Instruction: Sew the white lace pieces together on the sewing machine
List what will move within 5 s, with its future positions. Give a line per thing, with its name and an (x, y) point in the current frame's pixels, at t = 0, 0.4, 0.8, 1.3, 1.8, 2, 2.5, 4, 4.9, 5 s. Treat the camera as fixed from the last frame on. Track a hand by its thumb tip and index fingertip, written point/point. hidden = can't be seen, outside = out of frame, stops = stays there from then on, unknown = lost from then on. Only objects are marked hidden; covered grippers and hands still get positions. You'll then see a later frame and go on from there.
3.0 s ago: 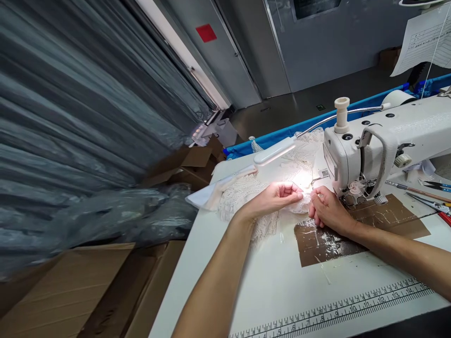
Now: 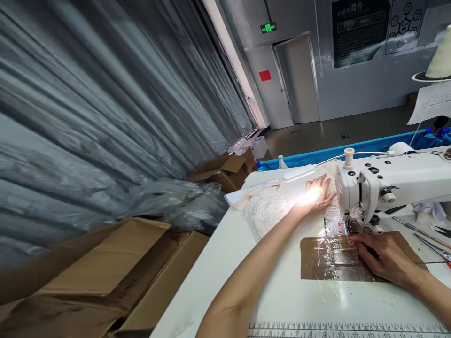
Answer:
white lace piece: hidden (271, 221) (273, 223) (326, 270) (334, 269) (347, 288) (340, 253) (339, 242) stops
left hand: (332, 193)/(329, 183) (270, 213)/(271, 211) (274, 223)/(273, 228) (317, 251)/(321, 242) (327, 252)/(325, 254) (346, 263)/(343, 258) (326, 228)/(329, 226) (346, 249)/(348, 252) (348, 250)/(352, 252) (348, 250)/(351, 251)
right hand: (359, 244)/(346, 240) (358, 245)/(348, 243) (358, 244)/(350, 243) (358, 242)/(350, 239) (353, 256)/(350, 255) (353, 283)/(338, 249) (353, 232)/(359, 243) (361, 234)/(355, 231) (366, 243)/(350, 235) (366, 247)/(349, 240)

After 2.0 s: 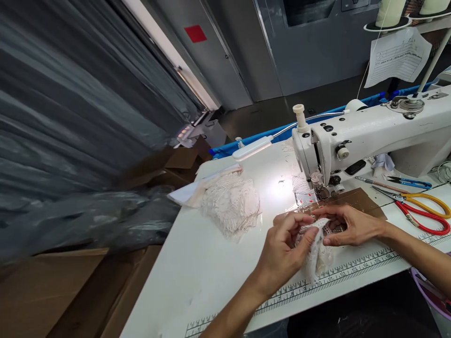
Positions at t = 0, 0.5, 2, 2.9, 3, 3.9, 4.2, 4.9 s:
white lace piece: (316, 248) (310, 220) (309, 211) (310, 208) (310, 208) (307, 205) (307, 205) (306, 200)
left hand: (313, 227)/(311, 224) (294, 202)/(298, 199) (315, 215)/(318, 218) (317, 216)/(321, 216) (317, 216)/(321, 216) (317, 214)/(318, 207) (318, 215)/(318, 205) (315, 210)/(319, 201)
right hand: (322, 242)/(307, 217) (321, 199)/(327, 207) (329, 199)/(324, 198) (333, 206)/(319, 202) (333, 209)/(319, 207) (331, 217)/(318, 215) stops

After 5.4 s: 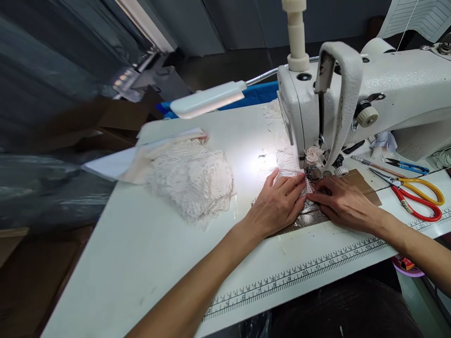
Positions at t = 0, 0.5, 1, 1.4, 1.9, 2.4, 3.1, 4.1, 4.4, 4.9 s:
white lace piece: (294, 180) (292, 174) (289, 171) (288, 170) (288, 168) (286, 166) (291, 165) (289, 166) stops
left hand: (304, 195)/(309, 185) (305, 195)/(310, 184) (305, 198)/(312, 182) (305, 196)/(311, 181) (305, 194)/(311, 182) (305, 186)/(308, 175) (298, 181)/(301, 180) (306, 192)/(309, 191) stops
right hand: (318, 200)/(308, 198) (320, 200)/(306, 197) (320, 199)/(305, 197) (320, 198)/(303, 196) (320, 197)/(305, 194) (319, 193)/(305, 187) (331, 176)/(322, 181) (323, 189)/(309, 185) (324, 188)/(309, 185) (322, 194)/(308, 191)

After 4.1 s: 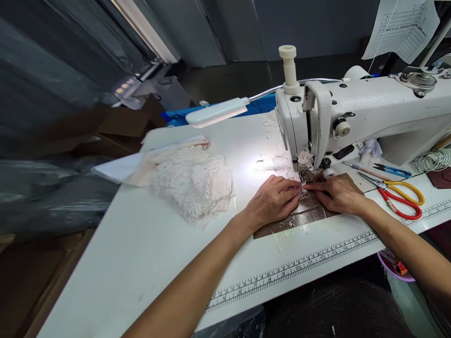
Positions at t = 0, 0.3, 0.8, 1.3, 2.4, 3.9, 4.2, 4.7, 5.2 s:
white lace piece: (284, 170) (285, 171) (283, 169) (282, 168) (279, 161) (281, 166) stops
white lace piece: hidden hidden hidden hidden hidden (191, 189) (186, 190) (277, 222) (278, 222)
left hand: (299, 193)/(302, 192) (299, 194)/(303, 192) (299, 195)/(302, 193) (297, 193)/(300, 187) (297, 193)/(299, 178) (194, 191)/(194, 195) (208, 196)/(215, 204) (255, 200)/(256, 192) (260, 201)/(262, 196)
right hand: (315, 191)/(302, 188) (316, 190)/(302, 187) (314, 195)/(302, 193) (311, 192)/(299, 187) (322, 181)/(319, 185) (321, 187)/(316, 180) (321, 186)/(316, 180) (321, 186)/(315, 181) (317, 193)/(306, 191)

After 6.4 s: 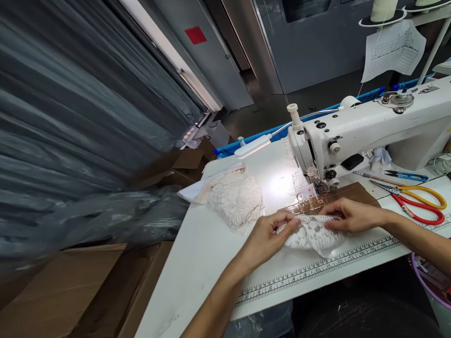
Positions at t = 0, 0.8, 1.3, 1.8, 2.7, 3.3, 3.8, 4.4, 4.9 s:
white lace piece: (314, 235) (316, 221) (313, 226) (317, 224) (310, 207) (301, 201) (300, 201) (303, 201) (304, 201)
left hand: (299, 220)/(299, 230) (316, 222)/(320, 209) (318, 209)/(318, 210) (316, 211)/(314, 208) (313, 223)/(313, 222) (313, 211)/(316, 210) (313, 215)/(317, 216) (313, 217)/(320, 217) (316, 219)/(321, 219)
right hand: (324, 226)/(318, 225) (329, 193)/(324, 193) (329, 194)/(324, 194) (321, 213)/(323, 216) (324, 201)/(315, 200) (331, 220)/(318, 223) (322, 202)/(313, 199) (330, 203)/(316, 203) (328, 204)/(316, 200)

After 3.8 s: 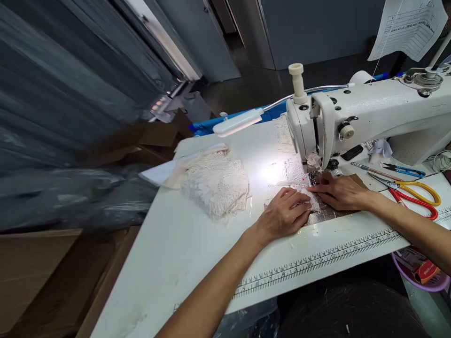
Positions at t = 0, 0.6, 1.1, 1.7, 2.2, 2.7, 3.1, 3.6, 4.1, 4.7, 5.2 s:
white lace piece: (294, 192) (297, 192) (299, 192) (297, 191) (296, 193) (297, 192) (297, 194) (297, 195) (296, 186) (293, 179) (293, 176)
left hand: (308, 207)/(311, 209) (308, 210)/(315, 210) (311, 212)/(316, 212) (309, 210)/(312, 213) (309, 209)/(311, 211) (312, 212)/(313, 210) (307, 202)/(307, 193) (305, 200)/(307, 191) (312, 204)/(314, 190) (309, 197)/(313, 184) (308, 196)/(313, 185)
right hand: (318, 194)/(308, 190) (326, 196)/(311, 195) (324, 197)/(311, 191) (321, 197)/(308, 192) (328, 196)/(313, 197) (327, 205)/(311, 206) (327, 205)/(310, 206) (326, 206)/(311, 207) (325, 204)/(310, 206) (324, 199)/(309, 199) (323, 199)/(308, 198)

